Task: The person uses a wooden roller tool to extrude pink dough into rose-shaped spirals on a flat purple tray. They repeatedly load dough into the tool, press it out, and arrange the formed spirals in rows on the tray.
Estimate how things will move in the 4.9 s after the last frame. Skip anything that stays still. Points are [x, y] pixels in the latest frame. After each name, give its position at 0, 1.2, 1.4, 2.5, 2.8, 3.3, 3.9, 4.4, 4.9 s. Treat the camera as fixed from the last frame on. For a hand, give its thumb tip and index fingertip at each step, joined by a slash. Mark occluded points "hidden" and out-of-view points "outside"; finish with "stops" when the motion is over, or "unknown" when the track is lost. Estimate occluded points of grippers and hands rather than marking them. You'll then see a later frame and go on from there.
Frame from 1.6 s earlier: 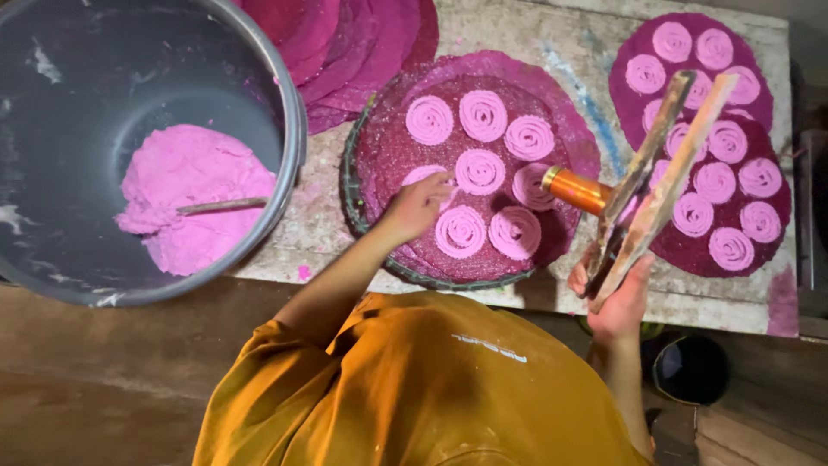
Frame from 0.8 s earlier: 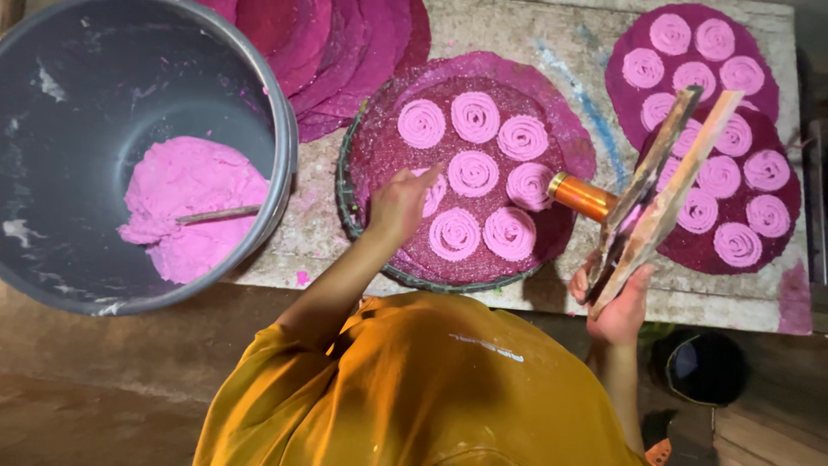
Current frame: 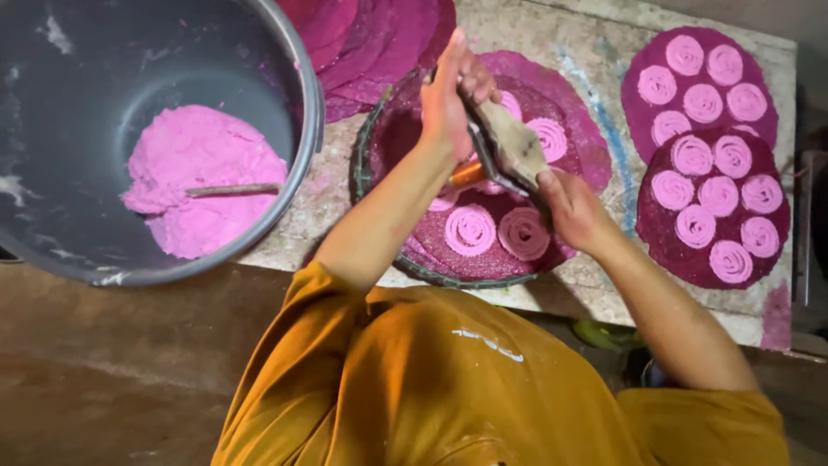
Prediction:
wooden dough press: [505, 149] [442, 120] [352, 127] [305, 191] [430, 131] [418, 413] [331, 271] [196, 242] [6, 296]
misshapen pink dough spiral: [437, 194] [437, 194] [437, 194] [437, 194] [437, 194] [437, 194] [459, 204] [478, 213] [295, 211]
left hand: [456, 42]/[456, 80] [228, 375]/[155, 297] [165, 452]/outside [268, 359]/[221, 386] [349, 312]/[278, 259] [397, 418]/[436, 373] [329, 310]/[346, 301] [232, 300]/[253, 273] [67, 294]/[58, 291]
right hand: [546, 174]/[539, 188] [479, 189]/[426, 282] [426, 190]/[371, 292] [421, 196]/[365, 266] [458, 234]/[436, 219] [493, 458]/[450, 363] [478, 188]/[475, 187] [479, 231]/[470, 203] [295, 218]/[238, 205]

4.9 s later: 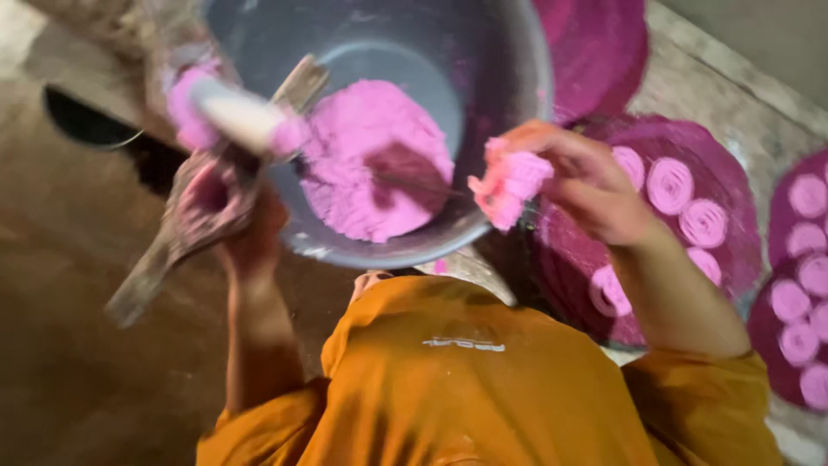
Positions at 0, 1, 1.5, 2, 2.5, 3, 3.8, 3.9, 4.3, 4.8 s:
wooden dough press: [217, 162] [223, 152] [243, 157] [313, 180] [309, 175] [285, 157] [237, 54] [258, 56] [203, 5] [595, 347]
wooden spatula stick: [420, 185] [441, 193] [455, 198] [451, 194] [422, 193] [418, 176] [399, 132] [384, 137] [361, 192] [400, 211]
left hand: [259, 179]/[252, 174] [258, 161]/[231, 137] [271, 173]/[233, 132] [322, 186]/[318, 139] [334, 194]/[310, 128] [316, 185]/[309, 130] [281, 111]/[244, 42] [286, 93]/[237, 20] [257, 83]/[253, 56] [534, 359]/[553, 311]
right hand: [542, 186]/[508, 157] [361, 204]/[367, 198] [439, 214]/[423, 212] [377, 230]/[365, 208] [342, 218]/[337, 200] [338, 195]/[339, 181] [373, 165]/[366, 129] [363, 153]/[362, 117] [370, 217]/[367, 165] [779, 455]/[816, 315]

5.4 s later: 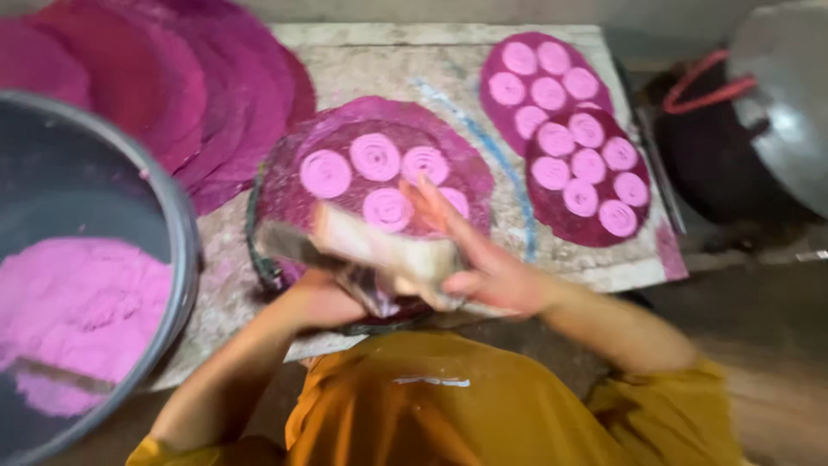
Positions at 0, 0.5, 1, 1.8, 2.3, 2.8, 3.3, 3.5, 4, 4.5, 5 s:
wooden dough press: [382, 265] [411, 199] [392, 191] [358, 187] [352, 173] [367, 156] [394, 163] [411, 174] [452, 174] [506, 166] [525, 176]
pink dough spiral: hidden hidden hidden hidden [335, 214] [335, 214] [335, 214] [335, 214] [345, 202] [370, 209] [370, 212]
left hand: [401, 295]/[403, 261] [284, 162]/[313, 109] [271, 135]/[287, 138] [208, 124]/[238, 128] [210, 109]/[241, 114] [232, 89]/[264, 93] [269, 100]/[295, 105] [296, 114]/[334, 98] [385, 246]/[388, 239] [375, 190]/[390, 179] [398, 190]/[399, 185]
right hand: [450, 284]/[418, 197] [490, 204]/[462, 233] [448, 201]/[455, 233] [420, 200]/[434, 237] [414, 192]/[428, 228] [423, 173]/[437, 206] [460, 178]/[471, 217] [478, 191]/[477, 224] [514, 198]/[479, 217] [557, 217]/[495, 218] [561, 233]/[503, 220]

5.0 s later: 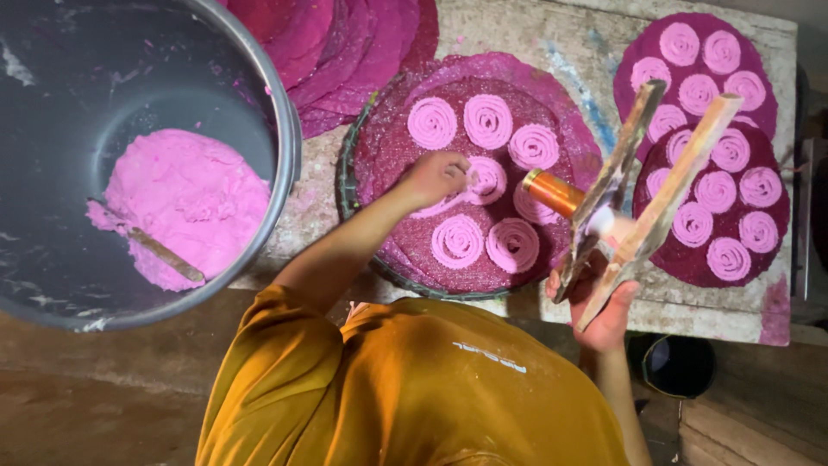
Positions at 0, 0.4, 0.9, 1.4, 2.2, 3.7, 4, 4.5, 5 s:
wooden dough press: [618, 214] [611, 211] [603, 209] [614, 214] [447, 31] [195, 67] stops
dark red round mesh mat with dough spirals: [480, 183] [480, 183] [480, 183] [480, 183] hidden [410, 219] [427, 228] [654, 246] [679, 244]
pink dough spiral: [433, 198] [425, 194] [423, 193] [417, 197] [417, 197] [348, 226] [361, 228] [596, 222] [642, 258]
left hand: [467, 183]/[470, 177] [450, 168]/[455, 161] [431, 168]/[430, 162] [247, 158]/[256, 151] [184, 218]/[170, 181] [315, 213]/[308, 203] [323, 196]/[314, 193] [579, 176]/[575, 169] [557, 171]/[560, 155]
right hand: [641, 289]/[575, 250] [634, 288]/[578, 246] [625, 286]/[568, 249] [628, 288]/[576, 247] [416, 122]/[422, 119] [502, 213]/[505, 208] [508, 215]/[506, 208] [762, 273]/[765, 262] [754, 298]/[773, 295]

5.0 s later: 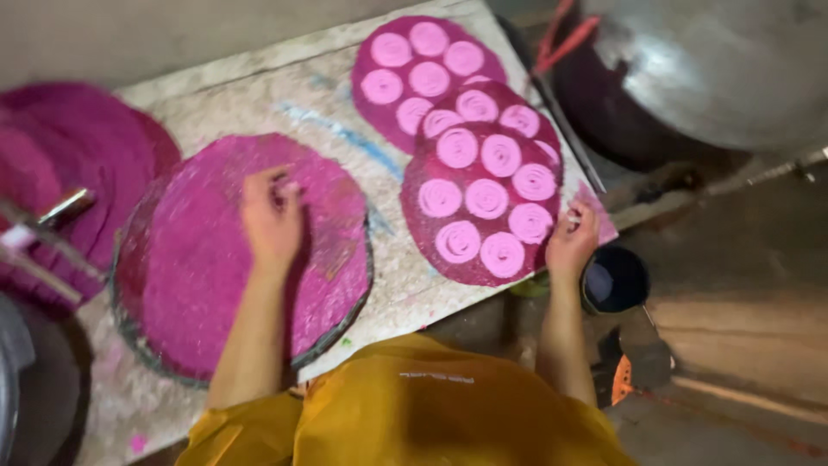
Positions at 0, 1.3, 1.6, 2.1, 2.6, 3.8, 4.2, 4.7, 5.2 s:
wooden dough press: [28, 239] [161, 117] [290, 101] [322, 257] [310, 246] [293, 250] [318, 221] [326, 240] [340, 222]
left hand: [291, 192]/[286, 177] [139, 341]/[126, 329] [190, 274]/[172, 271] [50, 259]/[97, 222] [64, 261]/[92, 260] [3, 264]/[42, 257] [57, 235]/[86, 232] [63, 248]/[91, 247] [213, 280]/[225, 258]
right hand: [559, 216]/[569, 207] [109, 181]/[113, 180] [218, 222]/[201, 181] [281, 255]/[294, 289] [248, 259]/[295, 275] [227, 259]/[272, 275] [245, 238]/[285, 251] [259, 246]/[300, 267] [292, 234]/[326, 260]

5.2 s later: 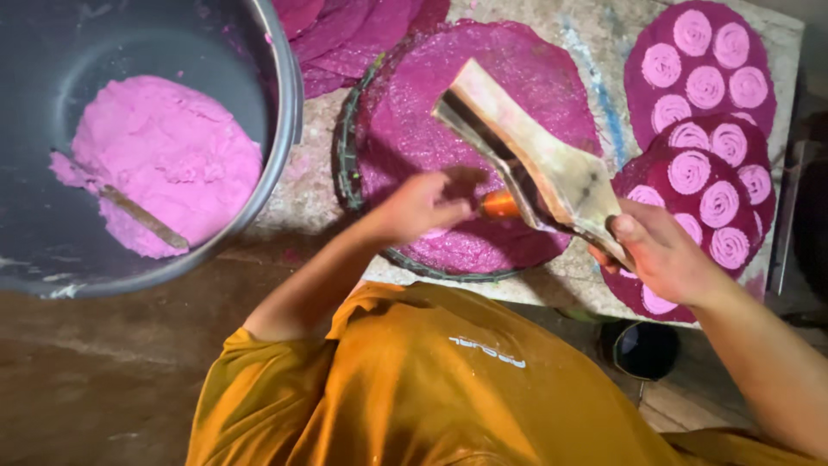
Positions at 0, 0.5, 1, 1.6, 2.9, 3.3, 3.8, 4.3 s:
wooden dough press: [550, 181] [616, 150] [632, 162] [639, 177] [603, 168] [617, 175] [632, 198] [631, 201]
pink dough spiral: [433, 223] [434, 205] [446, 207] [440, 220] [400, 221] [402, 217] [422, 218] [428, 214]
left hand: [469, 195]/[482, 175] [509, 219]/[517, 221] [460, 149]/[469, 147] [425, 223]/[430, 231] [390, 275]/[400, 264] [447, 257]/[449, 250] [459, 182]/[458, 180] [430, 161]/[434, 156]
right hand: [619, 212]/[595, 241] [675, 207]/[619, 214] [683, 222]/[614, 222] [686, 236]/[604, 230] [641, 230]/[573, 230] [644, 236]/[577, 228] [651, 251]/[590, 241] [645, 253]/[587, 244]

